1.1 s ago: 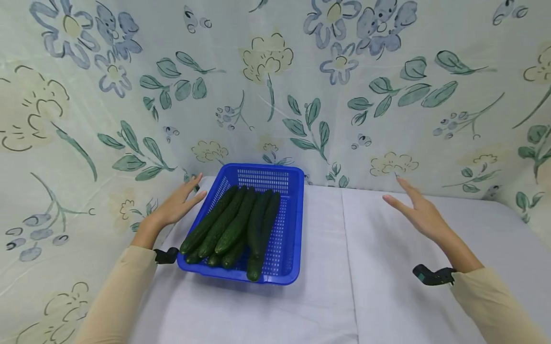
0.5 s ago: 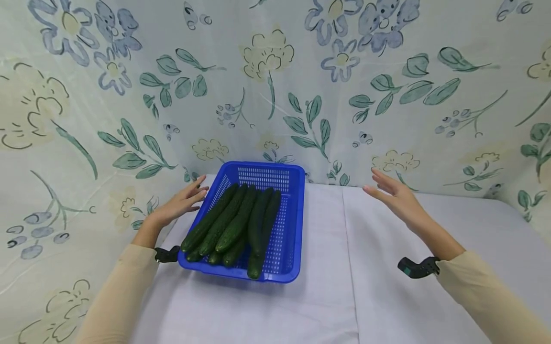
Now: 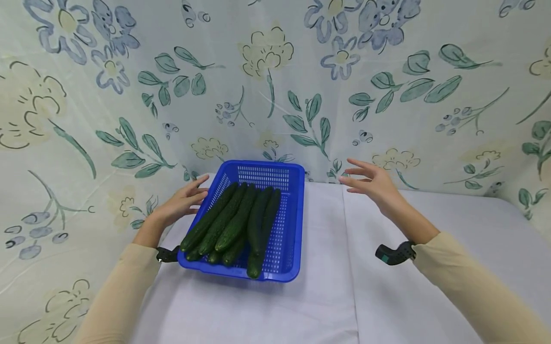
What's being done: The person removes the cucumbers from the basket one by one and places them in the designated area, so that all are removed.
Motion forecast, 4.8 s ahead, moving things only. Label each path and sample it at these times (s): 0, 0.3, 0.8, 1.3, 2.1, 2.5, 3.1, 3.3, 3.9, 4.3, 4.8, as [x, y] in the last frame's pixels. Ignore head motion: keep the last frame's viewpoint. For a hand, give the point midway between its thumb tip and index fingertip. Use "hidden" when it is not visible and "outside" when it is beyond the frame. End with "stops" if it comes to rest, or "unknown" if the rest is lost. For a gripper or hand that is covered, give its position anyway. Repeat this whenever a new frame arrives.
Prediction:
right hand: [349, 168] [336, 167] [313, 170] [293, 175] [268, 187] [263, 194] [260, 200] [261, 201] stops

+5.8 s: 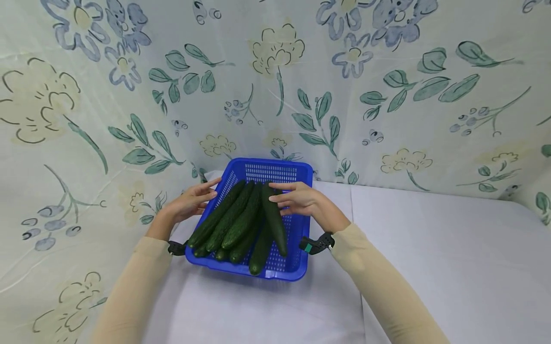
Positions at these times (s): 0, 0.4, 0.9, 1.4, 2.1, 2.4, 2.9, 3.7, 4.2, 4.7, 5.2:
slender curved cucumber: [273, 218] [279, 215] [296, 212] [316, 212] [331, 223] [332, 231] [329, 238] [327, 243] stops
right hand: [274, 192] [283, 190] [300, 186] [319, 187] [334, 201] [336, 208] [333, 216] [330, 223] [327, 226] [327, 227] [335, 220]

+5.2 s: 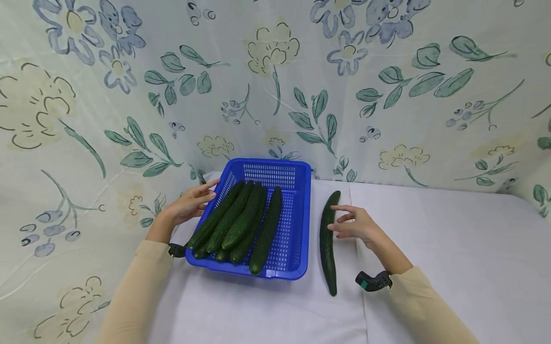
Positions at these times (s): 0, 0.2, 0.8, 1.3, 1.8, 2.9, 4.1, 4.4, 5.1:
right hand: [335, 217] [338, 211] [328, 190] [306, 183] [287, 187] [273, 200] [272, 210] stops

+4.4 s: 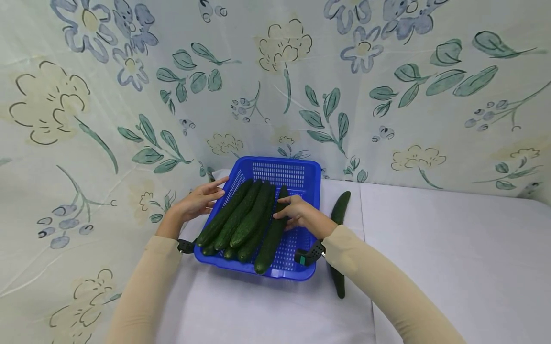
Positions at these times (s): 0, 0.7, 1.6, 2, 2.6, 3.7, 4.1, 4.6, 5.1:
long bumpy cucumber: [275, 229] [274, 229] [274, 225] [279, 220] [300, 212] [342, 219] [352, 227] [362, 233] [364, 238]
right hand: [279, 209] [278, 208] [280, 201] [285, 193] [304, 183] [344, 188] [353, 195] [364, 204] [366, 210]

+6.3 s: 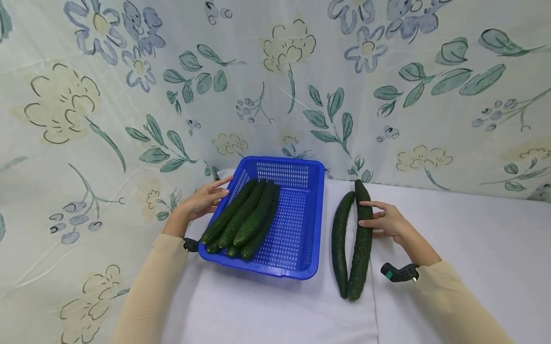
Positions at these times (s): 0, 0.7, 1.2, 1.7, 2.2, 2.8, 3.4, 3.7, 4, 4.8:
right hand: [365, 214] [373, 205] [366, 192] [350, 180] [320, 172] [291, 180] [272, 191] [266, 194] stops

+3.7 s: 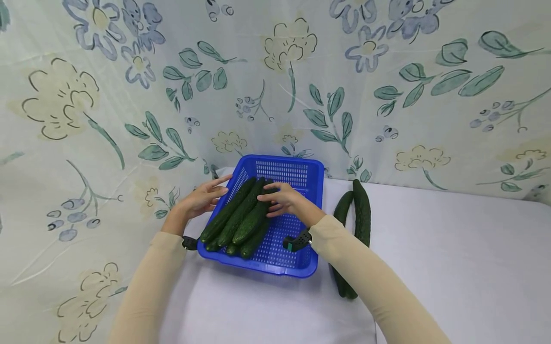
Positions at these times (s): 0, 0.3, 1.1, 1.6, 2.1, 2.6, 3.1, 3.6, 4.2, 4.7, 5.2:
thick green cucumber: [257, 213] [257, 213] [258, 212] [258, 213] [259, 212] [259, 211] [265, 208] [276, 206] [297, 205] [318, 205] [335, 209]
right hand: [265, 192] [264, 193] [265, 194] [266, 194] [268, 193] [269, 191] [274, 185] [285, 182] [304, 180] [324, 181] [340, 186]

